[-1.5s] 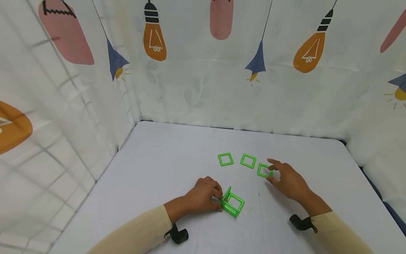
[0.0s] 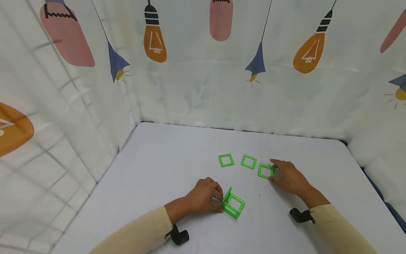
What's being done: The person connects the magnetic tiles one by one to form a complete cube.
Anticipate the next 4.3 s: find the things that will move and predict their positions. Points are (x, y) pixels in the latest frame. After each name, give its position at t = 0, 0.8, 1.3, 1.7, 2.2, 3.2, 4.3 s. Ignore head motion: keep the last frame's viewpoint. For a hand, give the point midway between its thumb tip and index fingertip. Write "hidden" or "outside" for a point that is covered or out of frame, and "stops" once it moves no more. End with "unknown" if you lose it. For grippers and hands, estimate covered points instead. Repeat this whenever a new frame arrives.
green square magnetic tile: (266, 171) (267, 172) (267, 173) (266, 174) (260, 176) (252, 183) (245, 187)
right hand: (266, 171) (265, 174) (268, 174) (267, 176) (261, 179) (252, 185) (245, 190)

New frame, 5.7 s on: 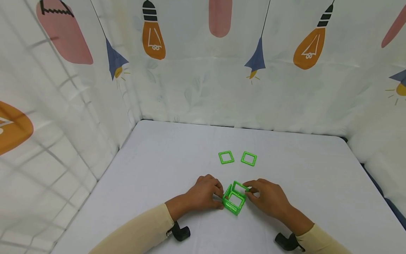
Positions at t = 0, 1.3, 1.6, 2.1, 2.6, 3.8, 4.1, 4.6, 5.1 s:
green square magnetic tile: (240, 189) (239, 190) (239, 191) (238, 191) (238, 190) (233, 186) (232, 185) (229, 186) (227, 186)
left hand: (218, 207) (218, 207) (218, 206) (218, 207) (218, 206) (218, 206) (216, 199) stops

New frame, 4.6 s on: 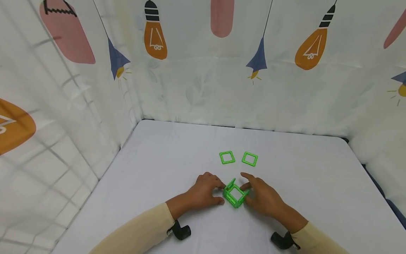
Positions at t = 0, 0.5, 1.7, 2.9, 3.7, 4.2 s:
right hand: (238, 187) (238, 188) (247, 177) (254, 156) (251, 157) (250, 161)

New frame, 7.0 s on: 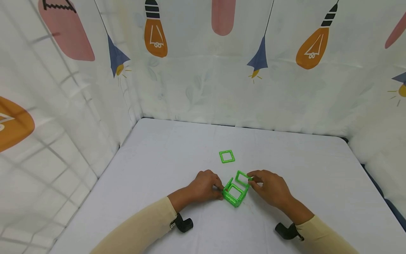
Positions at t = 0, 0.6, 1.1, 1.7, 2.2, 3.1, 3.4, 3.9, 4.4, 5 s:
right hand: (244, 182) (241, 185) (241, 187) (241, 187) (241, 188) (241, 190) (240, 187) (240, 190) (237, 194) (236, 193)

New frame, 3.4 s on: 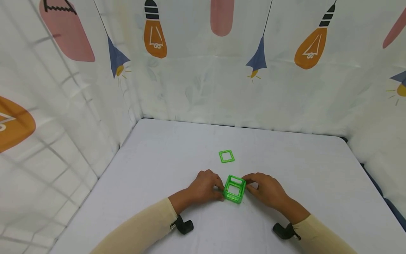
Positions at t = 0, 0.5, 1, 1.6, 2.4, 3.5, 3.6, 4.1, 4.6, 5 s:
left hand: (218, 199) (219, 191) stops
right hand: (239, 187) (239, 189) (236, 194) (235, 193) (240, 185) (233, 156) (232, 155) (225, 156) stops

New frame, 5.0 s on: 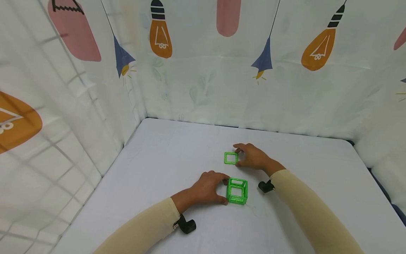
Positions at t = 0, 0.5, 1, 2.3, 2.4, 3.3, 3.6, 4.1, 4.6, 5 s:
green square magnetic tile: (231, 158) (237, 160) (242, 161) (245, 168) (245, 169) (242, 177) (241, 180) (239, 183) (238, 187) (238, 187)
right hand: (229, 156) (236, 156) (241, 158) (244, 164) (243, 166) (242, 174) (240, 177) (239, 180) (238, 183) (238, 184)

